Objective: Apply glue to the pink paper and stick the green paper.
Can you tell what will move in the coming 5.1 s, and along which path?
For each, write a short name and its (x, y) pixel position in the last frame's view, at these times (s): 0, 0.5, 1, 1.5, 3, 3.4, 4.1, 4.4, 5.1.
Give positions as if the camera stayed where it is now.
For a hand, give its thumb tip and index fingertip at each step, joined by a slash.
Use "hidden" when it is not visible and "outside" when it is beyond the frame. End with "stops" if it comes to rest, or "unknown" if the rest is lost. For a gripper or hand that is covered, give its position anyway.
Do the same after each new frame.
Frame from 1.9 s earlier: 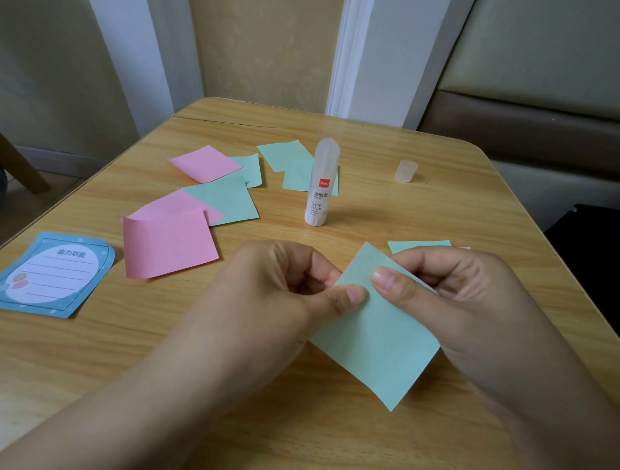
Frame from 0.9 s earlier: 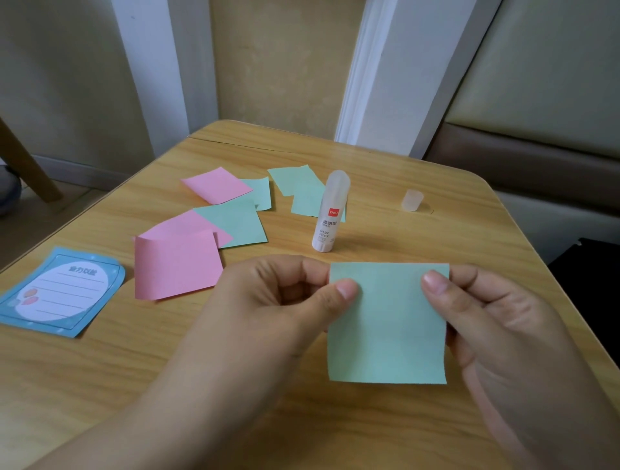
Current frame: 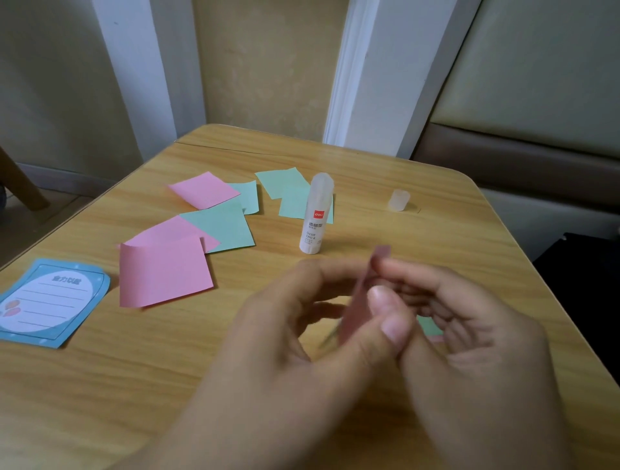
two-sided green and pink paper square: (358, 305) (348, 319) (349, 320) (349, 319) (356, 320) (356, 358) (358, 341) (342, 311) (358, 353)
left hand: (413, 328)/(401, 265) (332, 279)/(344, 289) (329, 277)/(343, 291) (332, 275)/(337, 299) (358, 284)/(335, 285) (387, 319)/(369, 308) (355, 293)/(345, 295) (339, 288)/(329, 288) (368, 302)/(353, 295)
right hand: (375, 303)/(370, 258) (383, 296)/(369, 292) (390, 296)/(383, 329) (388, 298)/(384, 325) (390, 302)/(383, 314) (354, 325)/(358, 327) (383, 300)/(388, 316) (357, 320)/(356, 310) (377, 305)/(373, 305)

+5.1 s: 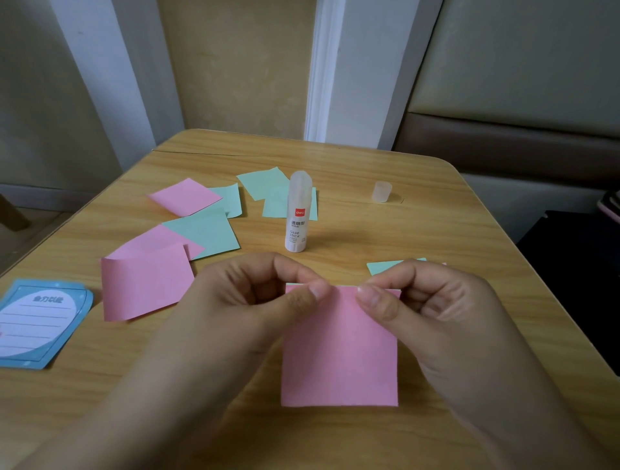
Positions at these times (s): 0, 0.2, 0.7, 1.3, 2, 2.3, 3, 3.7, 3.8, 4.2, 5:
two-sided green and pink paper square: (341, 346) (336, 340) (344, 347) (336, 349) (337, 351) (336, 351) (342, 351) (347, 351) (347, 350) (337, 353) (325, 341)
left hand: (346, 295)/(333, 290) (346, 295)/(324, 284) (312, 400)/(305, 376) (314, 405)/(304, 386) (318, 401)/(299, 388) (321, 401)/(298, 386) (322, 405)/(298, 388) (324, 396)/(306, 377) (328, 392)/(310, 365) (345, 370)/(333, 260) (243, 360)/(283, 354)
right hand: (356, 297)/(354, 297) (351, 292)/(351, 295) (342, 310)/(350, 286) (360, 332)/(335, 312) (364, 346)/(333, 332) (368, 369)/(330, 357) (410, 382)/(368, 376) (392, 344)/(367, 345) (366, 332)/(364, 306) (342, 324)/(341, 281) (395, 358)/(344, 346)

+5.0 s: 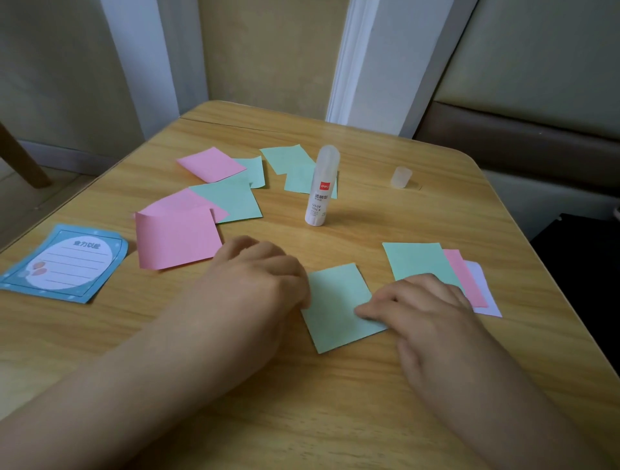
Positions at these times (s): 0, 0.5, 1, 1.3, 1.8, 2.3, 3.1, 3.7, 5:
left hand: (264, 316)/(302, 315) (286, 321)/(313, 324) (286, 324)/(314, 325) (288, 323)/(313, 323) (293, 321)/(306, 324) (294, 319)/(308, 322) (299, 320)/(312, 326) (302, 324)/(313, 326) (316, 334)/(308, 333)
right hand: (406, 327)/(357, 314) (367, 304)/(332, 268) (378, 324)/(342, 306) (361, 363)/(322, 337) (359, 386)/(326, 356) (419, 338)/(377, 338) (363, 310)/(325, 280) (381, 324)/(339, 303) (411, 325)/(363, 325)

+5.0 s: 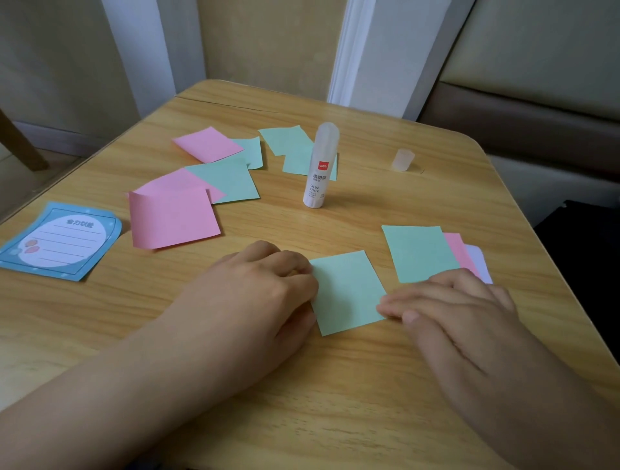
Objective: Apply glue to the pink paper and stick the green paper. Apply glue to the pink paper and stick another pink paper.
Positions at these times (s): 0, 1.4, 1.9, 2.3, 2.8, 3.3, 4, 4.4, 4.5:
two-sided green and pink paper square: (347, 291) (334, 292) (344, 273) (334, 267) (331, 268) (330, 257) (376, 241) (313, 218) (313, 218)
pink paper square: (173, 218) (173, 218) (173, 218) (173, 218) (173, 218) (173, 218) (173, 218) (198, 219) (196, 205)
left hand: (311, 314)/(304, 314) (310, 314)/(302, 311) (311, 314)/(313, 292) (305, 310)/(313, 283) (313, 311)/(317, 291) (332, 284)/(333, 250) (258, 231)/(272, 202) (178, 210)/(180, 198) (170, 197)/(163, 202)
right hand: (407, 305)/(359, 306) (387, 304)/(353, 305) (327, 303)/(337, 229) (312, 302)/(322, 243) (311, 306)/(328, 240) (351, 268)/(354, 211) (390, 231)/(391, 199) (248, 233)/(240, 204) (238, 225)/(230, 196)

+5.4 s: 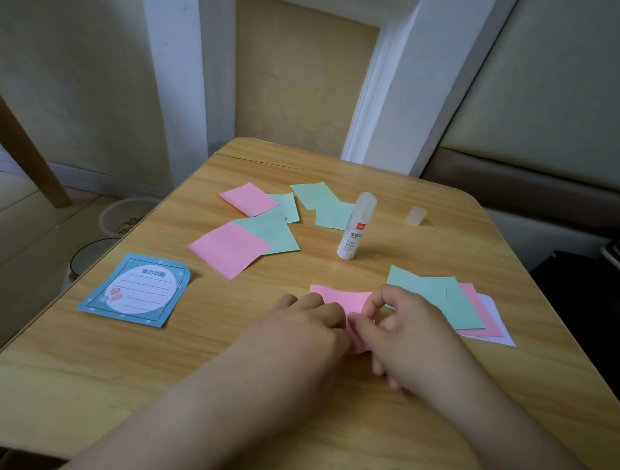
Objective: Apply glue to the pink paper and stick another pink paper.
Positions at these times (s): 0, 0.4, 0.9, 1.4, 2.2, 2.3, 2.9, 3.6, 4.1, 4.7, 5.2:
pink paper square: (351, 315) (347, 316) (347, 310) (355, 311) (356, 312) (355, 311) (356, 311) (354, 309) (365, 313) stops
glue stick: (356, 226) (357, 226) (405, 256) (345, 260) (373, 254) (376, 250) (359, 276) (390, 258) (379, 277) (408, 274) (420, 270)
left hand: (347, 343)/(360, 328) (313, 386)/(319, 365) (333, 375)/(334, 364) (329, 375)/(332, 356) (329, 383)/(332, 361) (329, 383)/(333, 361) (330, 380)/(336, 363) (330, 386)/(335, 369) (352, 364)/(342, 354) (352, 366)/(340, 357) (349, 367)/(336, 360)
right hand: (357, 304)/(369, 314) (340, 238)/(347, 219) (395, 250)/(398, 252) (324, 251)/(341, 261) (360, 243)/(368, 256) (362, 240)/(373, 255) (342, 264)/(352, 278) (377, 246)/(383, 258) (364, 263)/(369, 275) (397, 260)/(403, 276) (407, 255)/(411, 270)

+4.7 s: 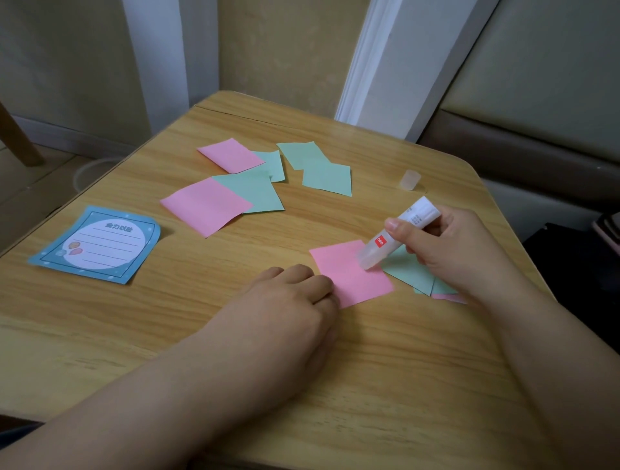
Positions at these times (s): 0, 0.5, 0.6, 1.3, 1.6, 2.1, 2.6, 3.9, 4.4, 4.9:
glue stick: (397, 234) (410, 230) (401, 231) (388, 249) (418, 253) (390, 259) (385, 268) (427, 262) (432, 253) (445, 242)
left hand: (332, 326)/(321, 319) (329, 327)/(317, 321) (328, 329)/(316, 321) (330, 327)/(314, 325) (333, 331)/(321, 322) (339, 335)/(328, 322) (355, 317)/(360, 285) (323, 279)/(337, 259) (327, 277)/(316, 281) (315, 283)/(311, 277)
right hand: (385, 219)/(391, 236) (396, 214)/(401, 230) (390, 215)/(393, 232) (377, 235)/(379, 248) (407, 240)/(406, 249) (381, 240)/(383, 260) (380, 247)/(380, 267) (416, 244)/(415, 257) (425, 228)/(426, 253) (429, 223)/(423, 250)

